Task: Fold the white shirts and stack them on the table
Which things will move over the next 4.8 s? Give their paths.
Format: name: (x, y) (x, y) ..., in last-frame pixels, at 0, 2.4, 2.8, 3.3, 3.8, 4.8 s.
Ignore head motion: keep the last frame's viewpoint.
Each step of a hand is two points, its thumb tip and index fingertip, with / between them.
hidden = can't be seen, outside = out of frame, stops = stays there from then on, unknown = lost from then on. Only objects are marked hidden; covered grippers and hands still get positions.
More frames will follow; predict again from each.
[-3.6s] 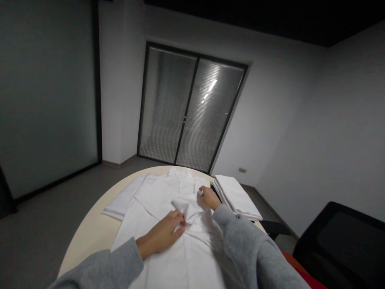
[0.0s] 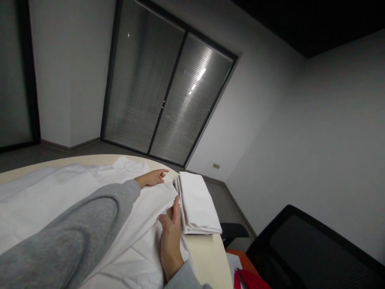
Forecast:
white collared shirt: (117, 225) (72, 259) (77, 205) (88, 206) (91, 206) (101, 245)
right hand: (163, 217)/(177, 197) (138, 244)/(141, 216) (127, 238)/(135, 214) (125, 238)/(138, 213) (159, 208)/(159, 197) (138, 220)/(146, 203)

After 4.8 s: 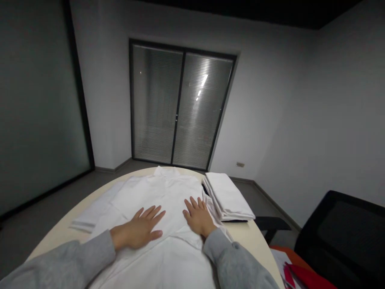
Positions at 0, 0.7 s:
white collared shirt: (165, 229) (147, 262)
left hand: (163, 229)/(165, 211) outside/(98, 260)

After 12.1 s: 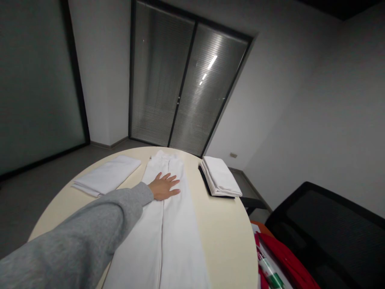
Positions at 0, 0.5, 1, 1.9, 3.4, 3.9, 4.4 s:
white collared shirt: (164, 221) (163, 227) (160, 236) (169, 239) (168, 209) (170, 206) (170, 205)

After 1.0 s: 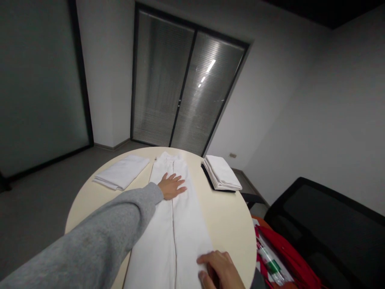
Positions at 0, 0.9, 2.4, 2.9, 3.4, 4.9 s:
white collared shirt: (173, 221) (180, 224) (175, 202) (177, 199) (178, 198) (178, 194)
right hand: (204, 277)/(197, 266) (193, 203)/(191, 202) (191, 167)/(191, 168) (192, 162)/(193, 163) (188, 170)/(185, 164) (198, 159)/(193, 164)

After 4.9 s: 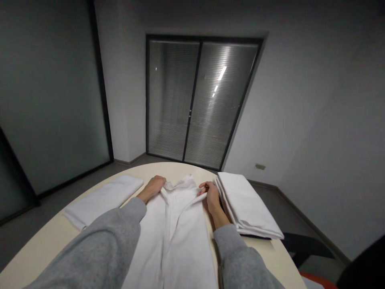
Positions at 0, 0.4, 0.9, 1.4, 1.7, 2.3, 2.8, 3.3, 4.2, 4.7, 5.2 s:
white collared shirt: (173, 234) (172, 238) (170, 240) (169, 243) (170, 246) (175, 249) (177, 248) (172, 244) (170, 256) (171, 259) (167, 270)
left hand: (165, 181)/(166, 187) (169, 190)/(167, 188) (162, 185)/(164, 176) (170, 177)/(171, 176) (174, 191)/(178, 185) (193, 206)/(198, 203) (191, 205)/(197, 203) (173, 183)/(177, 181) (176, 192)/(178, 187) (180, 191)/(178, 187) (181, 191)/(178, 187)
right hand: (203, 180)/(196, 186) (192, 190)/(191, 191) (195, 198)/(191, 190) (185, 200)/(174, 198) (194, 186)/(187, 183) (203, 187)/(204, 186) (206, 185)/(202, 178) (180, 195)/(178, 188) (173, 203)/(178, 188) (171, 205)/(177, 190) (162, 259)/(172, 222)

